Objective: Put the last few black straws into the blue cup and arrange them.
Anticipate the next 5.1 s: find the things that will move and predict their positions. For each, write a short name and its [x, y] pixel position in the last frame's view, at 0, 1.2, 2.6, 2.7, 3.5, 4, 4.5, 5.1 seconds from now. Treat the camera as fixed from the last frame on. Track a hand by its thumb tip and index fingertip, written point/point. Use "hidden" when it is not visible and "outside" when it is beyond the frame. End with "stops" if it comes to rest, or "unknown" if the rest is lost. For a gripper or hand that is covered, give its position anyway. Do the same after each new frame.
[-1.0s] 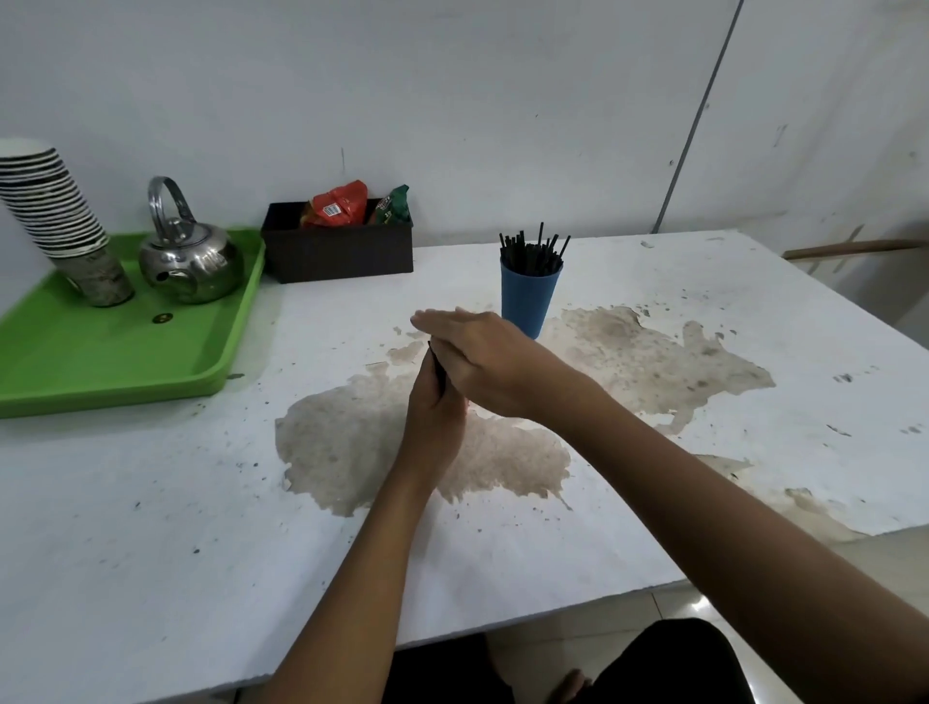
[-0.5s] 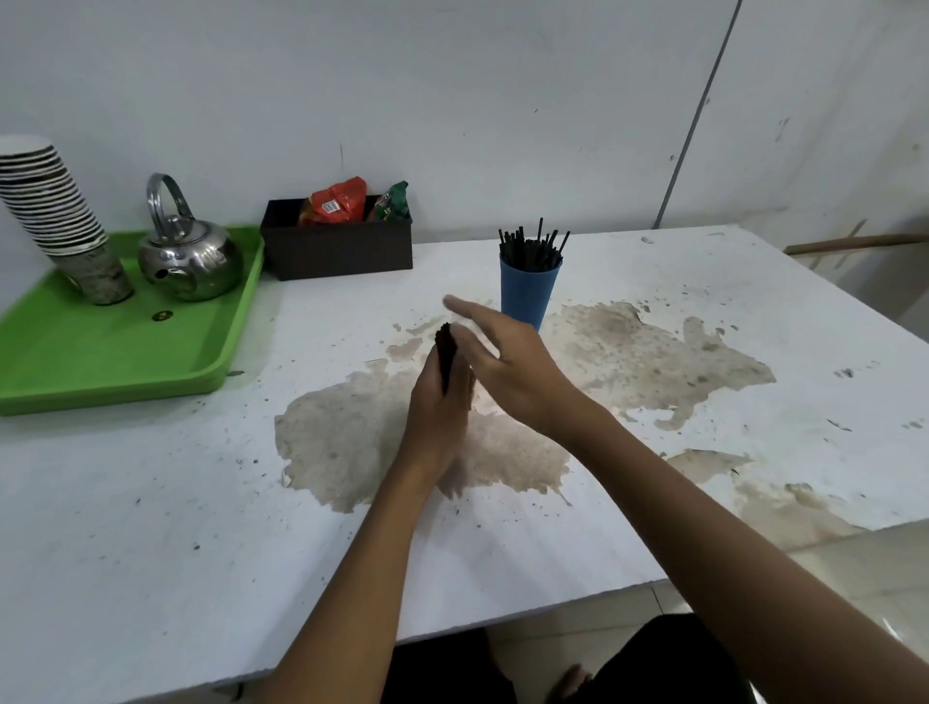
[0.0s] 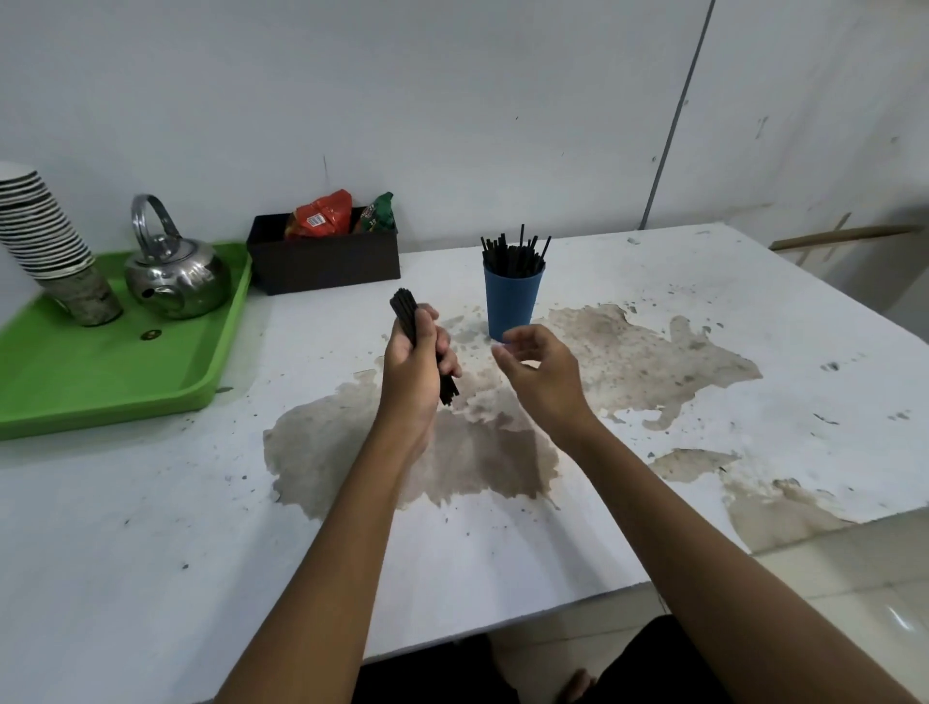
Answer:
bundle of black straws: [425, 345] [474, 203] [493, 246] hidden hidden hidden hidden hidden
left hand: [423, 311]/[441, 319] [466, 167]/[481, 166] [473, 213]/[474, 189] [491, 223]/[496, 201] [514, 301]/[489, 254] [526, 300]/[490, 257] [522, 295]/[489, 262] [512, 302]/[486, 266]
right hand: [495, 346]/[503, 339] [493, 313]/[525, 306] [493, 313]/[521, 305] [493, 313]/[521, 305] [552, 255]/[539, 213] [552, 269]/[532, 236] [517, 265]/[497, 226] [496, 268]/[479, 244]

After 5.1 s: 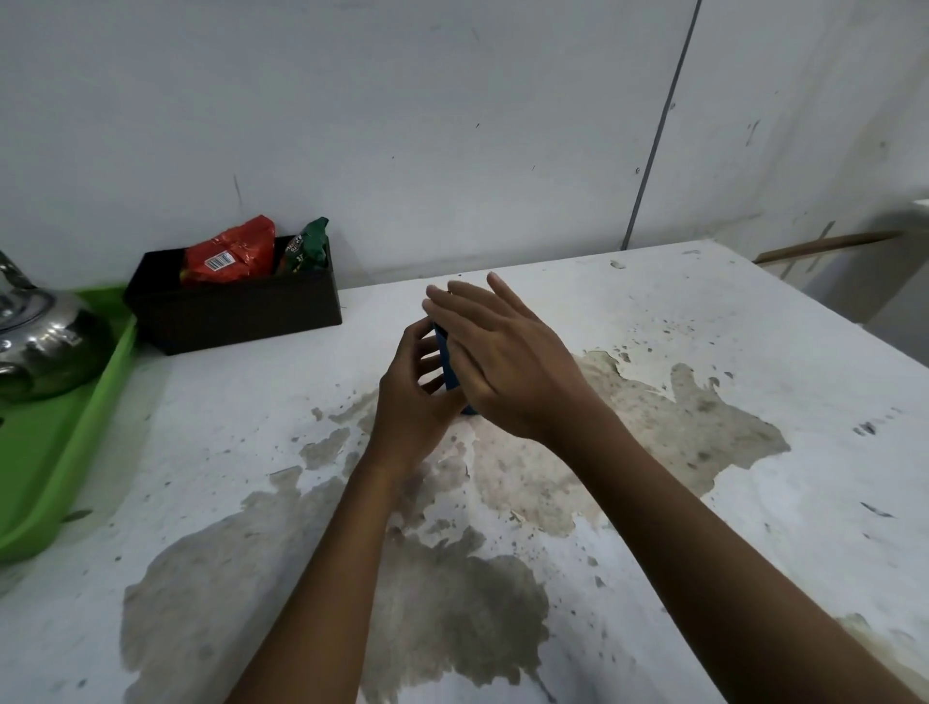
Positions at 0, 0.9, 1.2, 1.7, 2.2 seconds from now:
blue cup with black straws: [460, 367] [463, 367] [470, 365] [474, 362] [417, 303]
left hand: [480, 369]/[444, 321] [489, 366]/[445, 315] [494, 374]/[445, 315] [462, 402]/[438, 325] [353, 380]/[333, 357]
right hand: [455, 337]/[431, 300] [457, 321]/[441, 283] [489, 316]/[503, 266] [454, 391]/[490, 339] [394, 323]/[428, 291]

